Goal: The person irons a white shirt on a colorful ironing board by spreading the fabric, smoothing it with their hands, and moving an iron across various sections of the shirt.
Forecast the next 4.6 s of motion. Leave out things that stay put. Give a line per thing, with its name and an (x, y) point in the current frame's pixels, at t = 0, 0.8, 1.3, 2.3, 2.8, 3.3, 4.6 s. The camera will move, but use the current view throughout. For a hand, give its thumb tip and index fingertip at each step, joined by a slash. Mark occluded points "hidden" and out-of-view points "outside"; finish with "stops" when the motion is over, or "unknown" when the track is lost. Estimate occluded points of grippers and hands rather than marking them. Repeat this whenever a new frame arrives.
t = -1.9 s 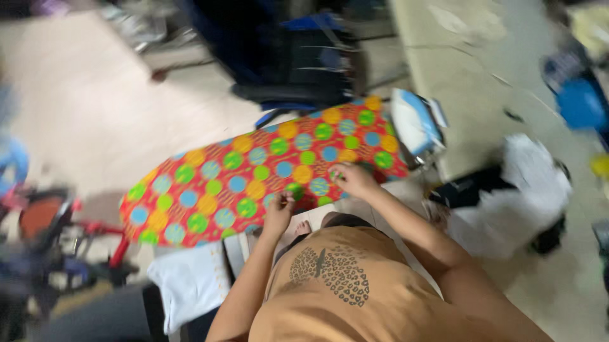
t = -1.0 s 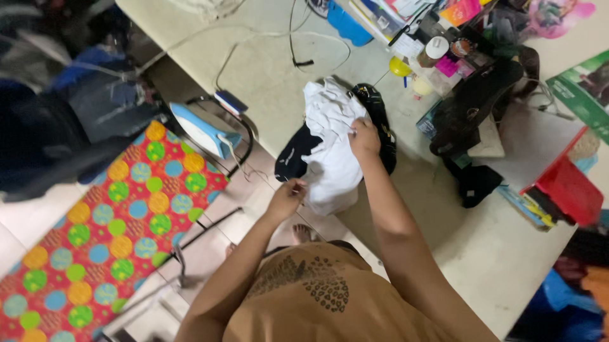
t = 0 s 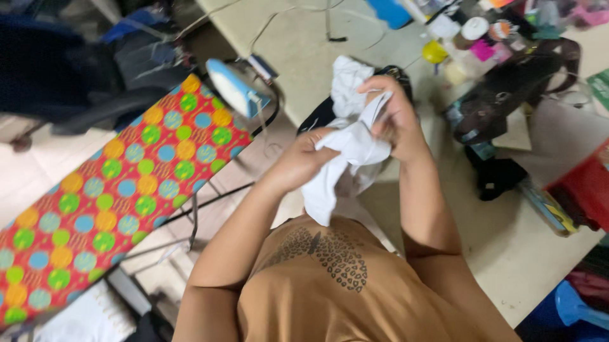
white printed T-shirt: (347, 152) (155, 197) (89, 208) outside outside outside (81, 178)
left hand: (341, 154)/(349, 144) (121, 255)/(115, 245) (27, 248)/(22, 243) outside (9, 307)/(11, 296) (9, 293)/(19, 276) (88, 191)/(76, 198)
right hand: (371, 128)/(364, 92) (178, 153)/(172, 148) (165, 106)/(162, 99) (50, 227)/outside (65, 215)/(51, 214) (52, 255)/(30, 251) (168, 138)/(171, 118)

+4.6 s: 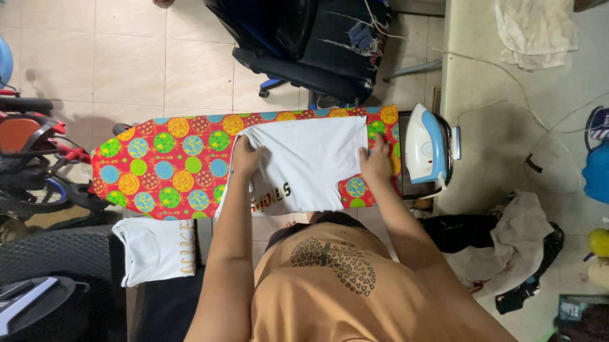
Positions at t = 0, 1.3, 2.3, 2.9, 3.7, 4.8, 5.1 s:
white printed T-shirt: (300, 163) (311, 173) stops
blue and white iron: (426, 145) (424, 136) (436, 130) (418, 138) (380, 147) (332, 163) (333, 156)
left hand: (264, 148)/(251, 147) (299, 169)/(286, 151) (298, 170)/(286, 151) (298, 169)/(286, 150) (387, 161)/(383, 147) (297, 176)/(277, 155) (298, 175)/(278, 153)
right hand: (362, 150)/(377, 134) (422, 141)/(436, 134) (434, 136)/(444, 120) (418, 144)/(426, 131) (380, 122)/(387, 126) (325, 152)/(333, 144) (334, 156)/(337, 150)

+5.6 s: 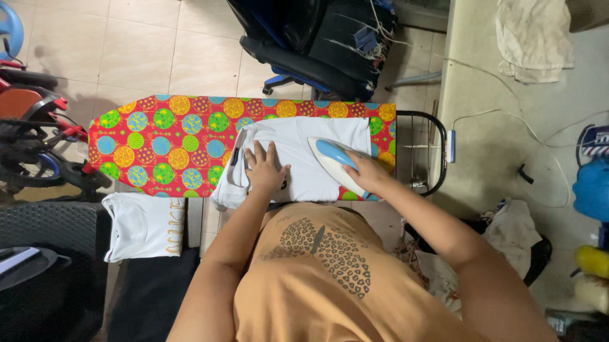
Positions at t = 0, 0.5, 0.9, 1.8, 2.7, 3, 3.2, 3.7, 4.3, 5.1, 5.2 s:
blue and white iron: (340, 166) (324, 146) (322, 147) (348, 155) (364, 153) (363, 145) (361, 155) (333, 139) (344, 141) (414, 143) (415, 141)
right hand: (345, 167)/(346, 151) (324, 143)/(328, 128) (323, 145)/(327, 132) (350, 152)/(359, 142) (368, 150)/(378, 144) (369, 143)/(378, 138) (363, 151)/(373, 141) (334, 136)/(335, 120) (348, 139)/(351, 128) (423, 135)/(426, 136) (424, 133)/(427, 134)

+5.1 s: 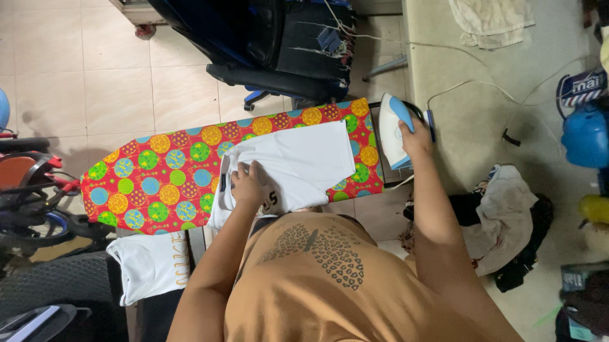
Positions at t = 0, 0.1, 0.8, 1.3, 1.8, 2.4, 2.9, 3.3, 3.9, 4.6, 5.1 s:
white printed T-shirt: (288, 169) (288, 169) (291, 171) (265, 173) (245, 175) (236, 171) (240, 168) (254, 174) (251, 180) (264, 168) (256, 163)
left hand: (271, 186)/(253, 161) (268, 183)/(253, 162) (280, 141)/(274, 128) (222, 120)/(228, 126) (133, 115)/(143, 117) (156, 159)/(124, 154) (174, 189)/(171, 188) (178, 218)/(178, 214) (157, 184)/(137, 189) (164, 126)/(175, 128) (141, 118)/(140, 115)
right hand: (401, 122)/(405, 122) (401, 121)/(405, 121) (318, 203)/(325, 198) (298, 167)/(303, 161) (309, 164)/(318, 152) (303, 139)/(316, 119) (306, 184)/(314, 182) (358, 168)/(363, 166) (338, 143)/(344, 142) (371, 111)/(372, 110) (349, 90)/(350, 92)

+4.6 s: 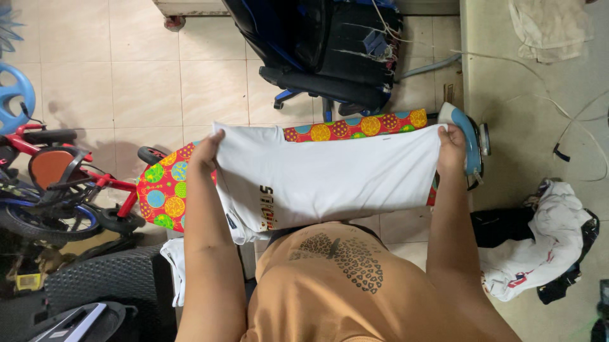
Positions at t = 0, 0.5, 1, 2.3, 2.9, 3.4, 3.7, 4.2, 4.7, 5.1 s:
white printed T-shirt: (319, 178) (309, 172) (308, 170) (309, 175) (297, 183) (303, 181) (302, 178) (303, 179) (296, 177) (293, 171)
left hand: (221, 132)/(229, 133) (196, 122)/(193, 118) (216, 181)/(201, 181) (209, 208)/(211, 209) (172, 214)/(173, 212) (204, 227)/(201, 236) (191, 232)/(187, 233) (195, 181)/(184, 187) (190, 151)/(176, 160) (168, 120)/(174, 122)
right hand: (442, 126)/(443, 125) (414, 101)/(414, 103) (398, 136)/(418, 127) (414, 191)/(417, 189) (411, 200)/(419, 200) (409, 190)/(424, 186) (407, 185)/(421, 180) (397, 146)/(407, 131) (389, 120)/(398, 117) (388, 97)/(393, 97)

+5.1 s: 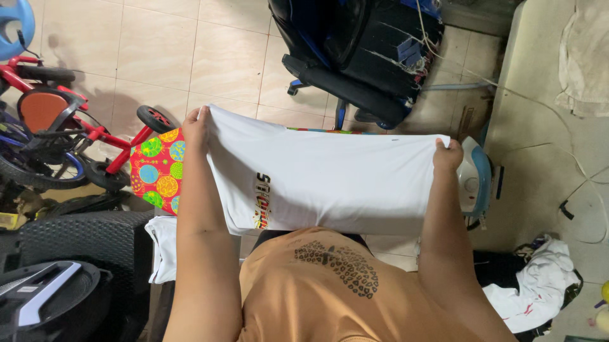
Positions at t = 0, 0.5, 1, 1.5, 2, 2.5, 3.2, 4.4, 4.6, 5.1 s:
white printed T-shirt: (319, 181) (322, 177) (334, 178) (313, 177) stops
blue and white iron: (474, 178) (474, 178) (474, 178) (474, 178) (456, 171) (409, 166) (415, 156) (421, 183) (421, 160) (421, 180)
left hand: (205, 107)/(210, 109) (239, 123)/(226, 113) (324, 199)/(320, 176) (335, 222)/(326, 202) (357, 231)/(349, 212) (355, 225)/(342, 210) (352, 223)/(342, 209) (351, 222)/(340, 207) (352, 223)/(341, 208) (348, 228)/(339, 218)
right hand: (437, 133)/(441, 134) (434, 174)/(450, 170) (436, 229)/(442, 230) (472, 226)/(483, 225) (473, 185)/(478, 180) (419, 176)/(428, 168) (427, 162)/(438, 155) (435, 185)/(441, 183) (435, 162)/(440, 161) (431, 194)/(431, 185)

